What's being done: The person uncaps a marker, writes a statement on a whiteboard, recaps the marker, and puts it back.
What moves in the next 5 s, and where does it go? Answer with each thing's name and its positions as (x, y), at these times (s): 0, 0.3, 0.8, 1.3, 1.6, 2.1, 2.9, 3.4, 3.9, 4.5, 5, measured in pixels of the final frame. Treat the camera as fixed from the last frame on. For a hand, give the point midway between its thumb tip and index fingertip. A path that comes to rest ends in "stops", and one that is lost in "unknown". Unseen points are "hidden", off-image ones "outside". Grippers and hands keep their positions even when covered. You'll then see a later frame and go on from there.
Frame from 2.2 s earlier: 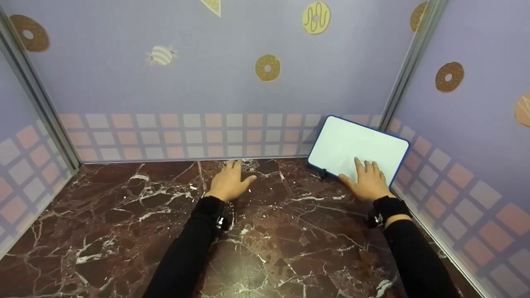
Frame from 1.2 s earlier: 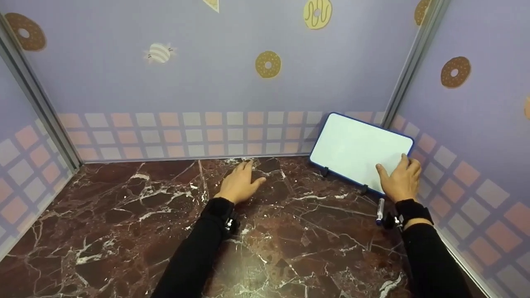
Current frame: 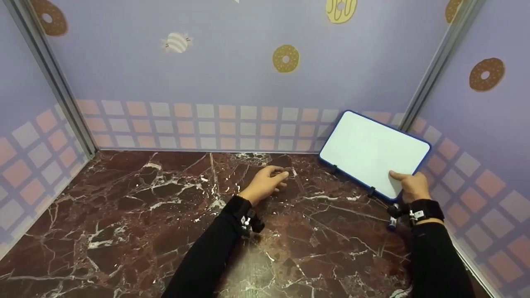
blue-framed whiteboard: (375, 154) (372, 154) (370, 156) (354, 157) (339, 161) (321, 166) (293, 173) (276, 176) (264, 177) (258, 178) (258, 179)
left hand: (282, 168) (276, 167) (265, 174) (257, 173) (260, 171) (262, 166) (252, 162) (238, 163) (226, 167) (220, 169) (221, 171)
right hand: (394, 169) (381, 171) (378, 173) (367, 174) (356, 176) (339, 177) (316, 180) (302, 180) (291, 180) (286, 182) (286, 183)

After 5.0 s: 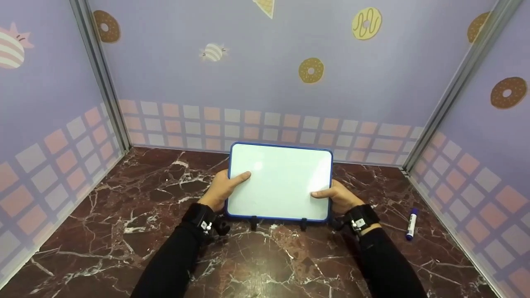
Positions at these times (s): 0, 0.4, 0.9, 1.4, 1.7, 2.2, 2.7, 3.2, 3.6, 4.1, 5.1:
white marker with blue end: (412, 226) (412, 226) (412, 226) (412, 226) (412, 226) (412, 226) (412, 226) (412, 226) (412, 226) (413, 227) (341, 188)
blue marker cap: (414, 211) (414, 211) (414, 211) (414, 211) (414, 211) (414, 211) (414, 211) (413, 210) (412, 210) (411, 209) (330, 164)
left hand: (246, 171) (246, 173) (247, 175) (248, 176) (248, 177) (248, 177) (244, 172) (242, 169) (240, 168) (239, 168) (222, 134)
right hand: (307, 187) (307, 189) (308, 191) (309, 192) (309, 193) (310, 193) (326, 186) (379, 188) (404, 208) (409, 213) (327, 168)

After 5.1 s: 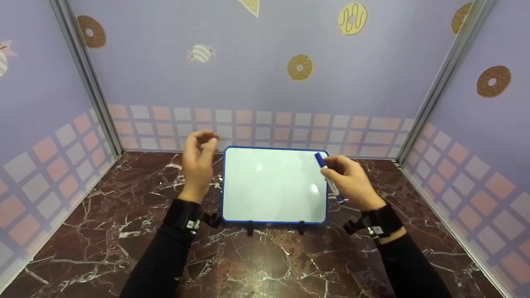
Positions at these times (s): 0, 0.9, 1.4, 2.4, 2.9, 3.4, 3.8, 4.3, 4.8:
white marker with blue end: (331, 182) (302, 191) (301, 190) (301, 190) (302, 190) (325, 178) (320, 178) (319, 179) (316, 180)
blue marker cap: (320, 160) (280, 183) (275, 185) (276, 186) (277, 186) (262, 176) (249, 168) (236, 161) (213, 156)
left hand: (212, 134) (279, 184) (276, 186) stops
right hand: (318, 164) (282, 188) (283, 191) (284, 190) (285, 191) (309, 178) (310, 180) (308, 181) (305, 182)

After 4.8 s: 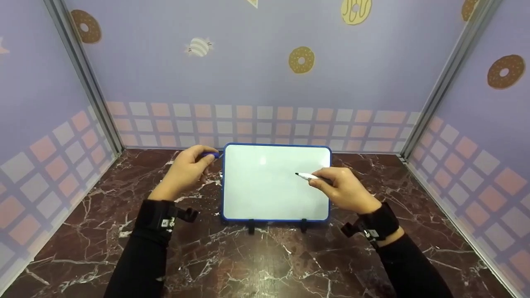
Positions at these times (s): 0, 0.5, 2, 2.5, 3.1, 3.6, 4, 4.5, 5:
white marker with blue end: (318, 180) (316, 182) (313, 183) (309, 183) (299, 192) (297, 194) (296, 195) (296, 194) (299, 188)
blue marker cap: (211, 155) (192, 169) (183, 190) stops
left hand: (213, 153) (197, 167) (188, 156) (239, 160) (280, 187) (281, 192) (281, 194) (276, 191) (278, 187)
right hand: (307, 180) (305, 182) (301, 184) (299, 184) (291, 193) (290, 197) (289, 198) (289, 195) (290, 187)

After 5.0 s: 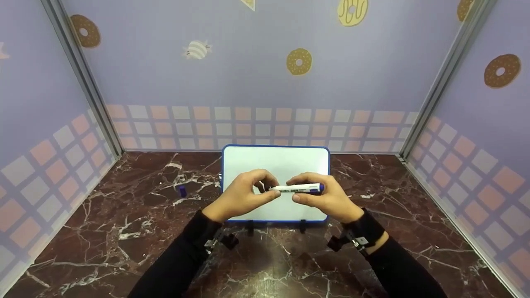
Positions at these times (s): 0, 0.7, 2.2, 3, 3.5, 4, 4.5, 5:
white marker with blue end: (297, 189) (304, 187) (305, 184) (305, 183) (298, 185) (271, 185) (258, 182) (256, 181)
left hand: (276, 188) (272, 181) (229, 163) (235, 167) stops
right hand: (288, 188) (288, 186) (291, 183) (291, 181) (283, 183) (259, 183) (245, 179) (244, 178)

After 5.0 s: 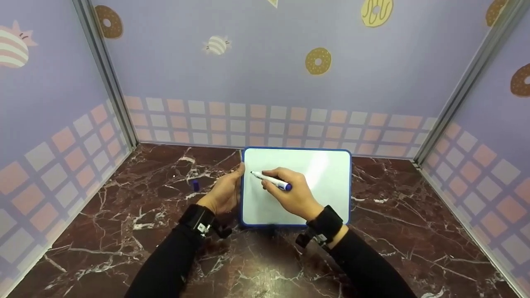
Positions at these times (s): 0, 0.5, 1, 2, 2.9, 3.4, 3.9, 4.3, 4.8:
white marker with blue end: (272, 180) (271, 180) (271, 181) (270, 187) (271, 192) (270, 195) (270, 196) (271, 191) (270, 189)
right hand: (260, 175) (259, 176) (258, 176) (258, 183) (259, 189) (258, 192) (258, 193) (259, 188) (259, 186)

